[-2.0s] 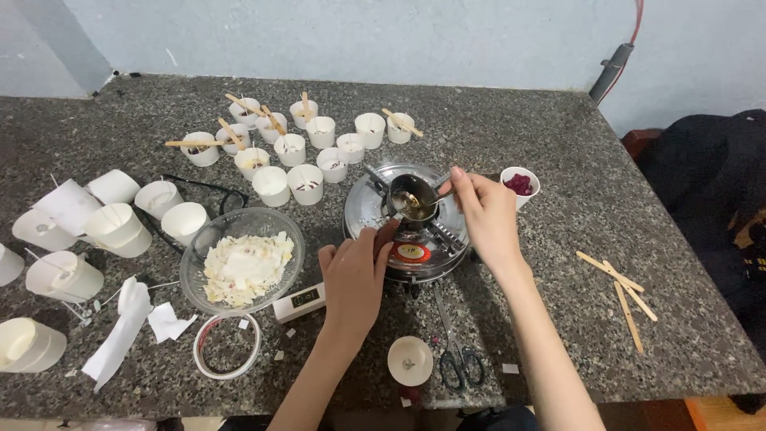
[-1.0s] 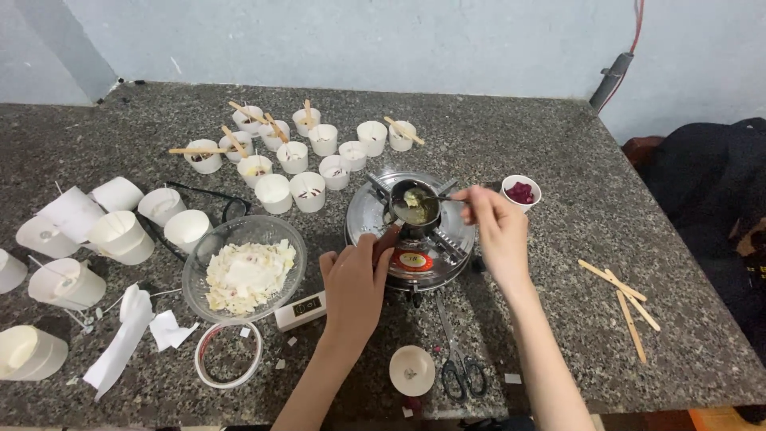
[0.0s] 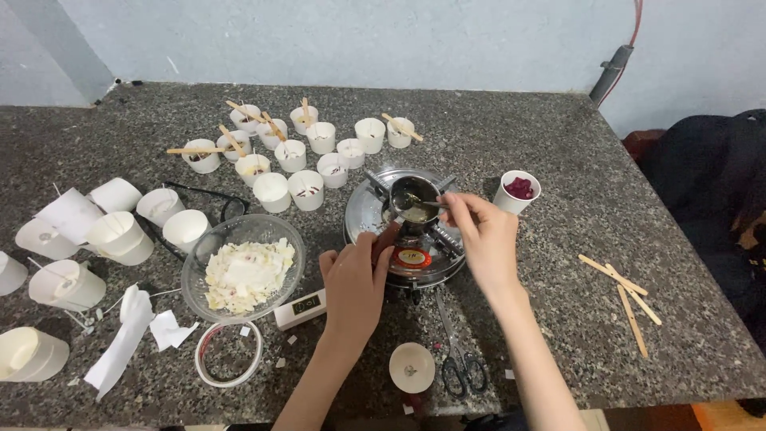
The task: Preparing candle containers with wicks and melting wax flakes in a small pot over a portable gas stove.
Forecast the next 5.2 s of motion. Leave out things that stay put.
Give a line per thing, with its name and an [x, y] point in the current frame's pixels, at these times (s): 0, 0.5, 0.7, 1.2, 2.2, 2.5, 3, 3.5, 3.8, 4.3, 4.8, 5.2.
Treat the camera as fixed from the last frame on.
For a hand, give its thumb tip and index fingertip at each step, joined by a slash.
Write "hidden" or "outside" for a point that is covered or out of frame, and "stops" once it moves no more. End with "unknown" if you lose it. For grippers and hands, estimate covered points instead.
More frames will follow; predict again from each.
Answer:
right hand: [449, 196]/[437, 203] [456, 200]/[442, 202] [454, 200]/[440, 200] [448, 208]/[436, 208] [449, 212]/[436, 207] [447, 212]/[435, 208] [439, 216]/[428, 213] [449, 212]/[436, 208] [446, 216]/[434, 211] [448, 216]/[438, 213] [441, 221]/[429, 215] [439, 220]/[428, 214]

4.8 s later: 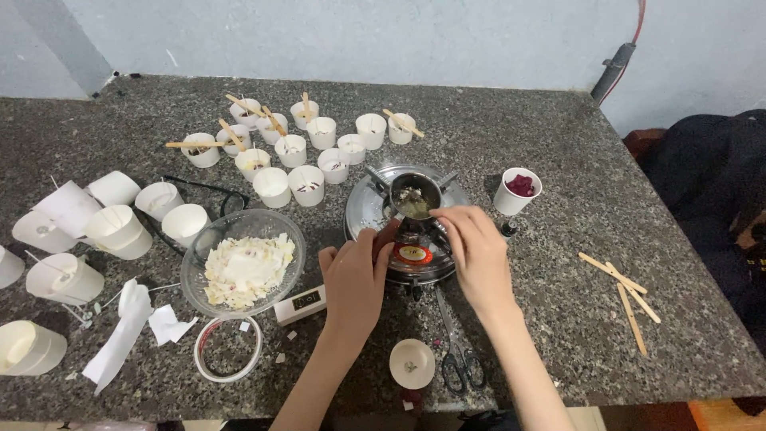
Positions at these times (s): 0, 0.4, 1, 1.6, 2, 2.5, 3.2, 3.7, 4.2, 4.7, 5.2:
metal spoon: [424, 208] [424, 207] [429, 202] [433, 205] [434, 205] [438, 205] [439, 199] [443, 206] [443, 198] [445, 206] [438, 204]
right hand: [444, 218]/[431, 212] [442, 216]/[430, 210] [451, 212]/[441, 208] [456, 213]/[444, 210] [460, 214]/[449, 211] [462, 201]/[453, 204] [470, 190]/[453, 197] [476, 184]/[457, 198] [479, 189]/[457, 192] [480, 198]/[460, 204] [465, 196]/[448, 204]

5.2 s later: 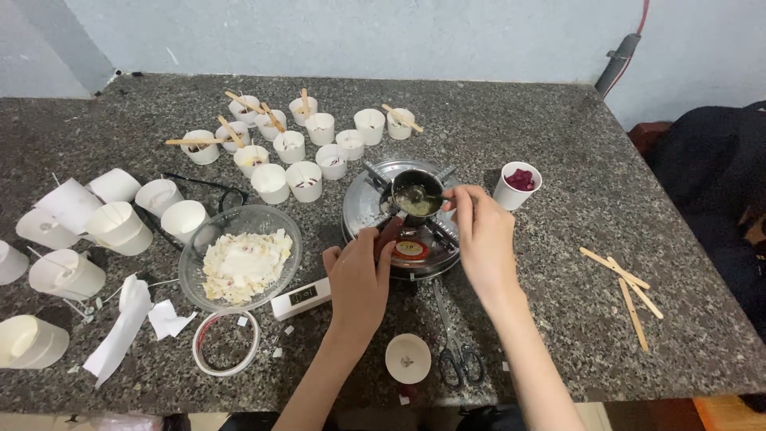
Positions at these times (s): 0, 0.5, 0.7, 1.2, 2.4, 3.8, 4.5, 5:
small metal pot with wooden handle: [415, 195] [409, 187] [405, 180] [396, 176] [406, 189] [406, 195] [396, 188] [399, 189]
metal spoon: [433, 198] [436, 183] [431, 180] [422, 178] [426, 182] [427, 190] stops
small dark glass bottle: hidden hidden hidden hidden hidden [533, 188] [412, 160] [414, 175]
left hand: [391, 243]/[381, 242] [384, 231]/[375, 231] [378, 222]/[374, 228] [371, 216]/[365, 224] [383, 230]/[375, 233] stops
right hand: [460, 189]/[443, 198] [466, 175]/[448, 182] [464, 171]/[446, 177] [433, 200]/[454, 186] [452, 173]/[434, 172] [548, 186]/[537, 173] [400, 167]/[411, 148] [402, 180]/[412, 165]

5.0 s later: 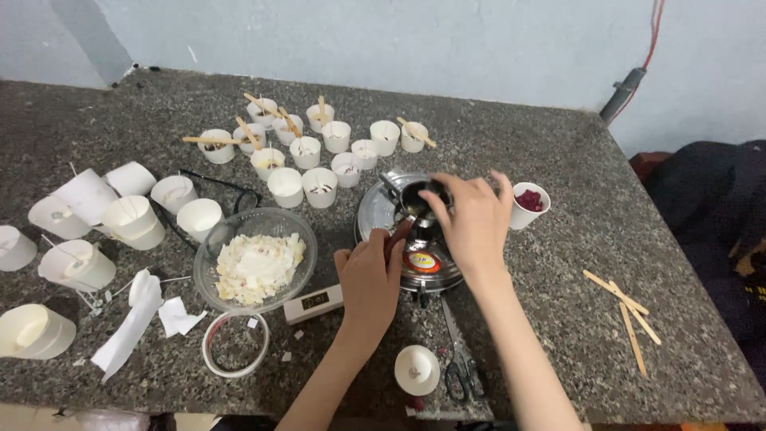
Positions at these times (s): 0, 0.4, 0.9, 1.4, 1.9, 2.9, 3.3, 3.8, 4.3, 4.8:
small metal pot with wooden handle: [419, 201] [422, 205] [423, 207] [425, 203] [422, 246] [367, 339] [381, 325] [388, 322] [393, 323] [461, 313]
metal spoon: [448, 204] [448, 204] [448, 204] [448, 204] [464, 253] [431, 335] [431, 335] [431, 335] [431, 335] [508, 335]
small dark glass bottle: [436, 189] [525, 176] [529, 247] [520, 252] stops
paper cup with wick: [416, 370] [416, 370] [416, 370] [416, 370] [419, 364] [431, 341] [431, 341] [431, 341] [442, 346] [447, 380]
wooden craft stick: [633, 339] [633, 339] [633, 339] [633, 339] [633, 339] [633, 339] [629, 328] [610, 316] [487, 321] [529, 382]
left hand: [401, 242]/[392, 243] [398, 240]/[389, 247] [396, 242]/[387, 248] [395, 245]/[389, 250] [377, 305]/[376, 304] [326, 399]/[317, 391] [346, 379]/[332, 376] [355, 385]/[331, 364] [353, 384]/[345, 376] [411, 368]/[401, 353]
right hand: [424, 193]/[434, 179] [510, 185]/[537, 173] [512, 252]/[526, 245] [518, 253]/[529, 243] [403, 399]/[431, 339] [431, 378]/[468, 320] [639, 349]/[663, 355] [608, 350]/[605, 345] [427, 360]/[450, 328] [430, 393]/[466, 363]

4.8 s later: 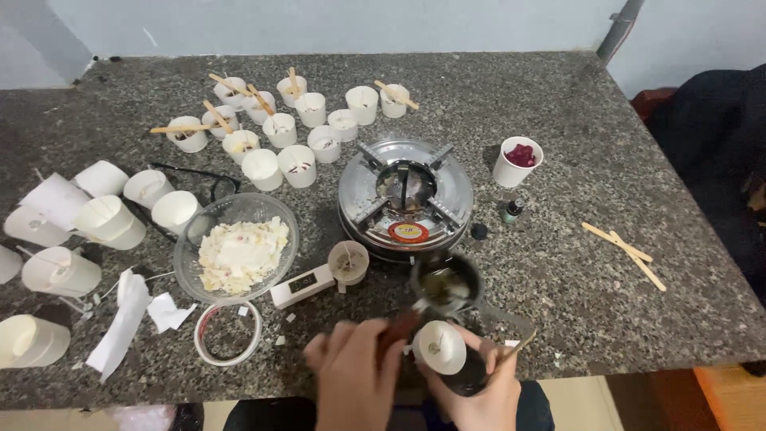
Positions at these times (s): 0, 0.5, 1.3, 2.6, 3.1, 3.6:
small metal pot with wooden handle: [445, 284] [512, 268] [513, 264] [510, 270] stops
metal spoon: [482, 306] [536, 284] [518, 297] stops
paper cup with wick: [442, 350] [479, 366] [475, 370] [412, 321] stops
wooden craft stick: [516, 348] [564, 378] [555, 379] [432, 305] [402, 304] [396, 310]
left hand: [399, 343]/[387, 329] [468, 296]/[461, 307] [463, 283]/[446, 279] [408, 321]/[406, 314] [409, 321]/[408, 320] [407, 324]/[404, 323]
right hand: [422, 366]/[458, 332] [461, 380]/[502, 348] [457, 382]/[501, 353] [452, 335]/[447, 362] [432, 320]/[432, 353] [429, 327]/[432, 359]

